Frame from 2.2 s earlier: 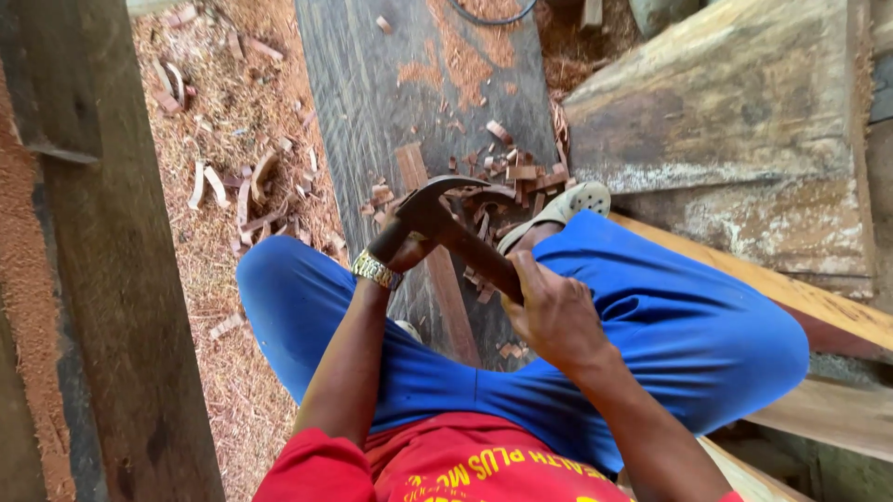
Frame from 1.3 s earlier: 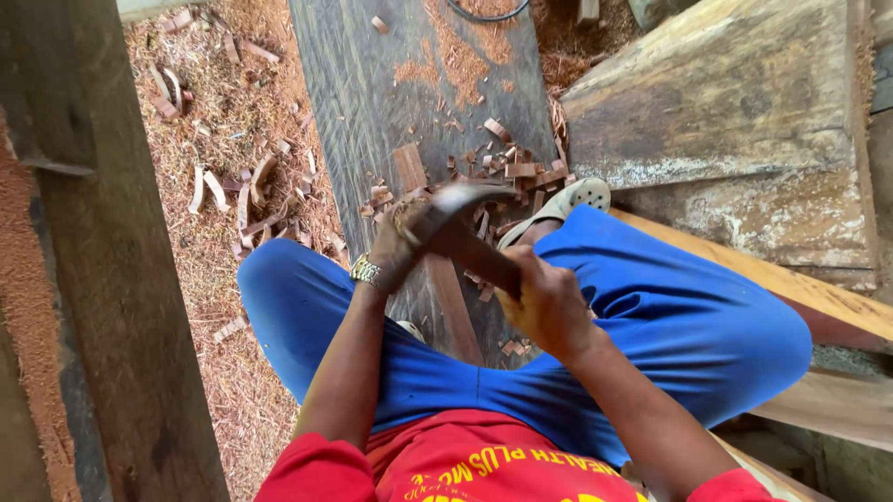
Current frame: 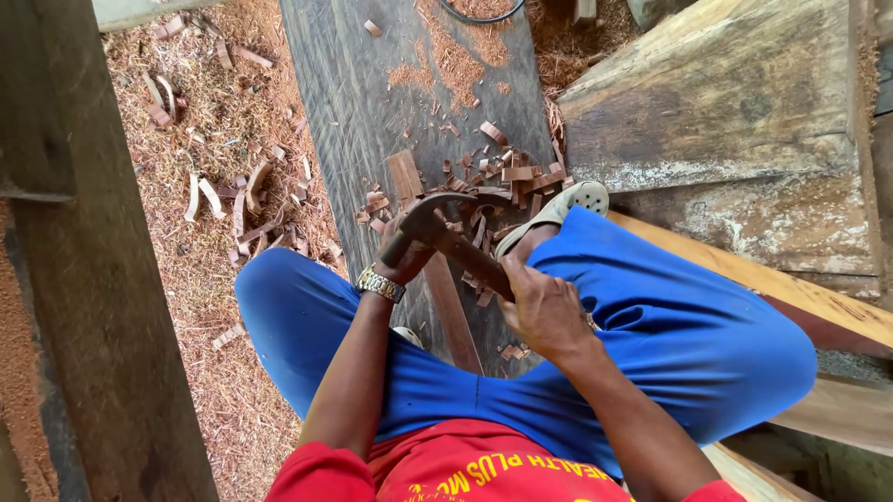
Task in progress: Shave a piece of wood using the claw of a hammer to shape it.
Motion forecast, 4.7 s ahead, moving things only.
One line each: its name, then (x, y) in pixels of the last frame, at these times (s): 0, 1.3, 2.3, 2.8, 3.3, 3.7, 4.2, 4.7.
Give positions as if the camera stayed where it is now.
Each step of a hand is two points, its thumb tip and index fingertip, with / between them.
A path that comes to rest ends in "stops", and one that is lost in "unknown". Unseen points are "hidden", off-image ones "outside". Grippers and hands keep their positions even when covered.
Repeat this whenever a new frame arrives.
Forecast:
claw hammer: (449, 243) (496, 194) (444, 229) (439, 225) (436, 228) (451, 227) (448, 233) (445, 235)
wooden-handled chisel: hidden (371, 195) hidden hidden (390, 229) (413, 205) stops
left hand: (442, 236)/(439, 214) (414, 193)/(406, 184) (425, 236)/(426, 206) (423, 247)/(413, 246) (431, 228)/(422, 213) (435, 219)/(424, 208) stops
right hand: (501, 298)/(508, 266) (504, 254)/(529, 236) (530, 252)/(528, 221) (528, 243)/(521, 215) (520, 251)/(520, 217) (523, 260)/(507, 213) (520, 262)/(502, 216) (515, 263)/(501, 223)

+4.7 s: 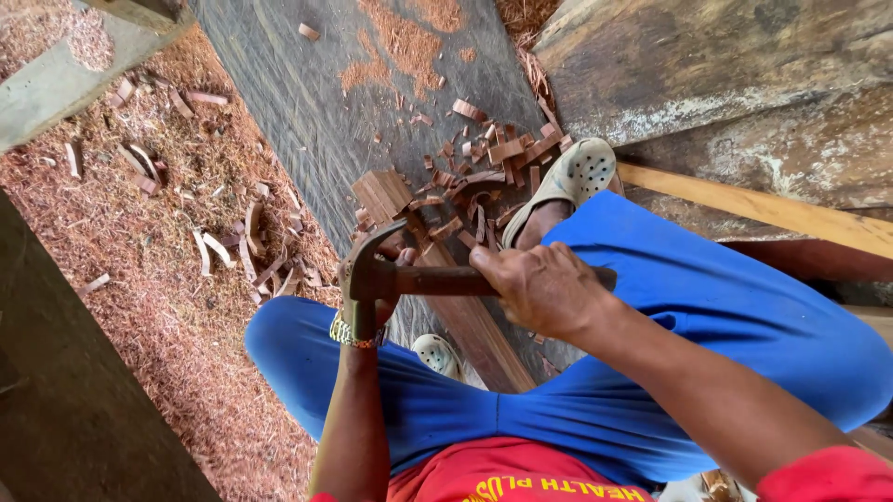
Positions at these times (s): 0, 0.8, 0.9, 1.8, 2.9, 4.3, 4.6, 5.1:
claw hammer: (423, 280) (382, 320) (394, 339) (390, 298) (435, 264) (428, 211) (423, 223) (429, 227)
wooden-handled chisel: (391, 248) (369, 278) (369, 276) (373, 264) hidden (383, 231) (391, 234) (396, 239)
left hand: (412, 249)/(398, 243) (412, 270)/(402, 248) (412, 275)/(410, 253) (414, 245)/(406, 236) (411, 249)/(403, 231) (424, 239)/(407, 208) (432, 237)/(401, 204) (435, 245)/(398, 200)
right hand: (506, 288)/(479, 250) (480, 300)/(462, 274) (475, 303)/(463, 281) (474, 293)/(468, 272) (500, 288)/(473, 240) (488, 261)/(492, 221) (488, 268)/(492, 230) (503, 268)/(500, 238)

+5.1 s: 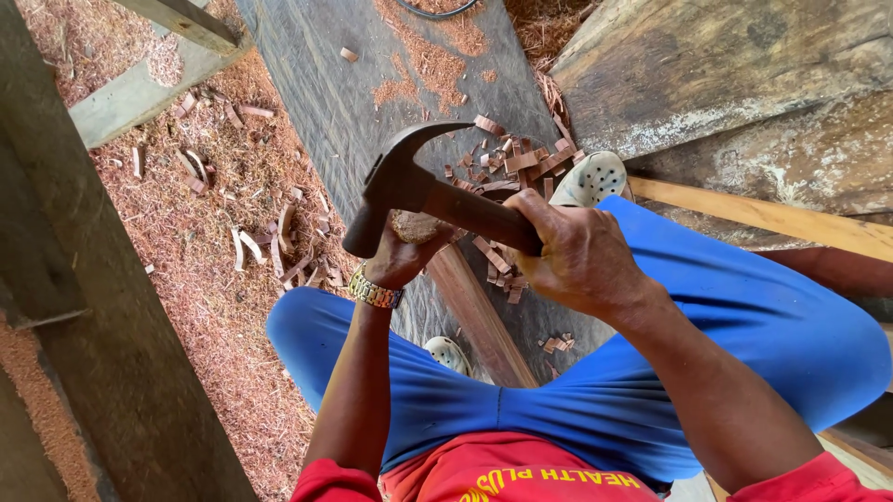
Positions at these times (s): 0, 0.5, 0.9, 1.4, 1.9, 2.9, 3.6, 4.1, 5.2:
claw hammer: (444, 201) (440, 213) (440, 215) (424, 256) (402, 290) (389, 292) (433, 260) (420, 289) (425, 284)
wooden-handled chisel: (414, 224) (425, 239) (426, 241) (416, 225) (404, 261) (400, 260) hidden hidden hidden
left hand: (450, 231)/(419, 189) (463, 245)/(432, 193) (461, 250)/(419, 200) (449, 244)/(428, 217) (442, 251)/(431, 217) (442, 254)/(426, 209) (435, 253)/(438, 227) (449, 270)/(442, 226) (457, 268)/(451, 223)
right hand: (510, 244)/(508, 214) (510, 254)/(506, 226) (507, 254)/(503, 226) (500, 282)/(495, 247) (486, 278)/(477, 252) (490, 277)/(472, 244) (500, 281)/(490, 250) (491, 285)/(481, 250) (489, 287)/(480, 253)

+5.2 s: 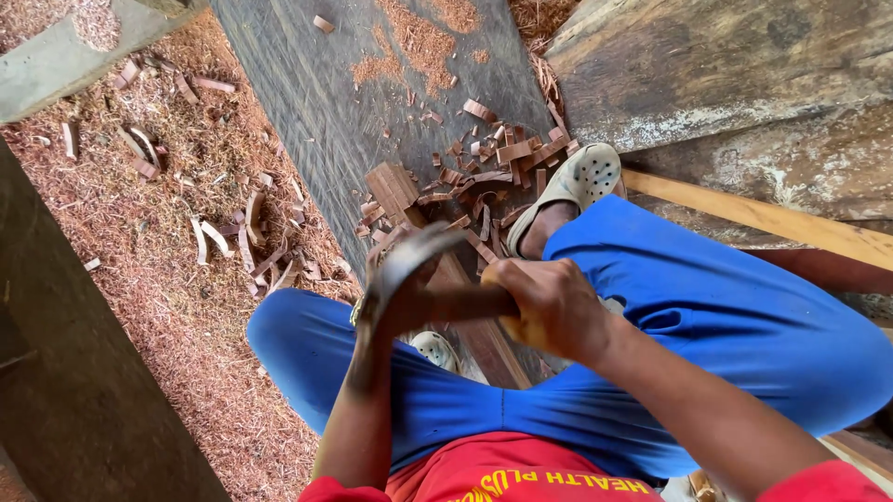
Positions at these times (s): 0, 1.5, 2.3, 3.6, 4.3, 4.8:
claw hammer: (431, 304) (413, 297) (444, 275) (435, 247) (458, 217) (442, 251)
wooden-handled chisel: hidden hidden hidden hidden (395, 213) (382, 286)
left hand: (457, 279)/(453, 234) (428, 262)/(429, 243) (438, 254)/(424, 241) (415, 214)/(421, 203) (438, 223)/(433, 198) (425, 259)/(414, 233)
right hand: (498, 305)/(489, 271) (487, 301)/(483, 267) (510, 299)/(488, 250) (499, 290)/(494, 240) (519, 262)/(519, 231) (517, 272)/(512, 241)

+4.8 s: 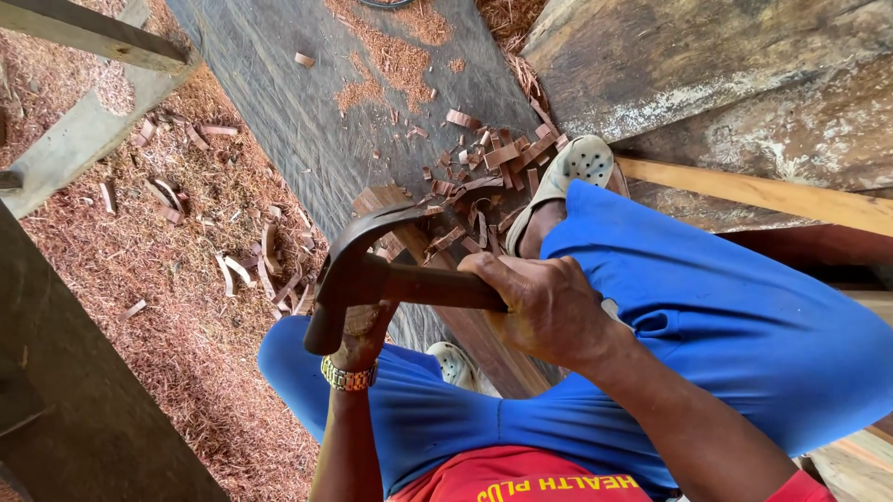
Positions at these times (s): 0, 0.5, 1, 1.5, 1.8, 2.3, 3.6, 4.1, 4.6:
claw hammer: (400, 283) (398, 314) (440, 270) (441, 277) (444, 277) (442, 278) (434, 279) (431, 283) (437, 276)
wooden-handled chisel: (363, 315) (370, 286) (377, 257) (384, 230) (381, 230) (383, 230) hidden hidden hidden
left hand: (403, 284)/(390, 259) (404, 263)/(384, 229) (420, 246)/(410, 209) (422, 246)/(406, 218) (420, 248)/(402, 212) (422, 246)/(401, 206) (417, 257)/(413, 234) (400, 235)/(405, 212) (421, 254)/(411, 227)
right hand: (480, 295)/(466, 266) (485, 307)/(472, 279) (496, 305)/(491, 276) (494, 311)/(495, 292) (492, 310)/(496, 291) (491, 309)/(495, 292) stops

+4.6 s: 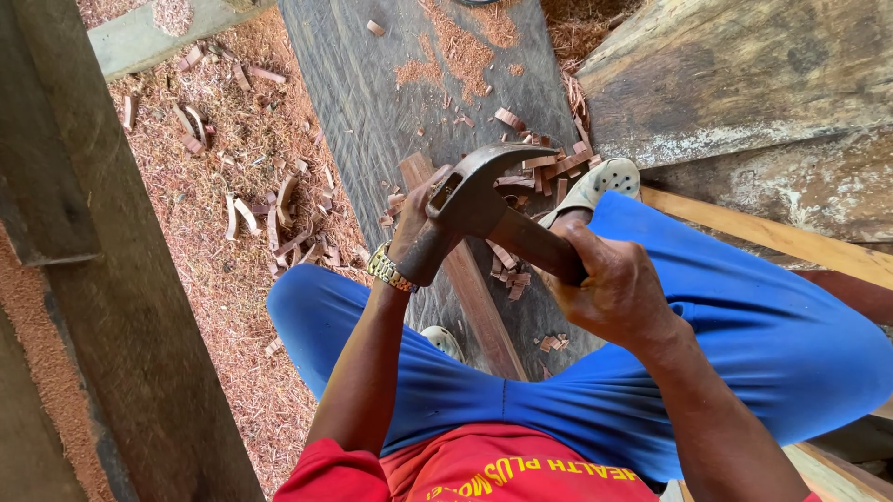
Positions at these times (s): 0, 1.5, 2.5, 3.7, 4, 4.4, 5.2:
claw hammer: (505, 227) (479, 230) (463, 239) (464, 218) (464, 221) (455, 216) (441, 219)
wooden-handled chisel: hidden hidden hidden (376, 180) (417, 192) (409, 185) (409, 189)
left hand: (480, 213)/(475, 186) (468, 217)/(462, 191) (460, 224)/(454, 197) (447, 206)/(438, 199) (445, 196)/(438, 191) (445, 188)/(443, 181) (444, 196)/(446, 197)
right hand: (546, 267)/(554, 249) (536, 279)/(540, 232) (527, 272)/(528, 237) (541, 262)/(545, 232) (536, 260)/(544, 229) (541, 257)/(543, 226) (516, 252)/(521, 225)

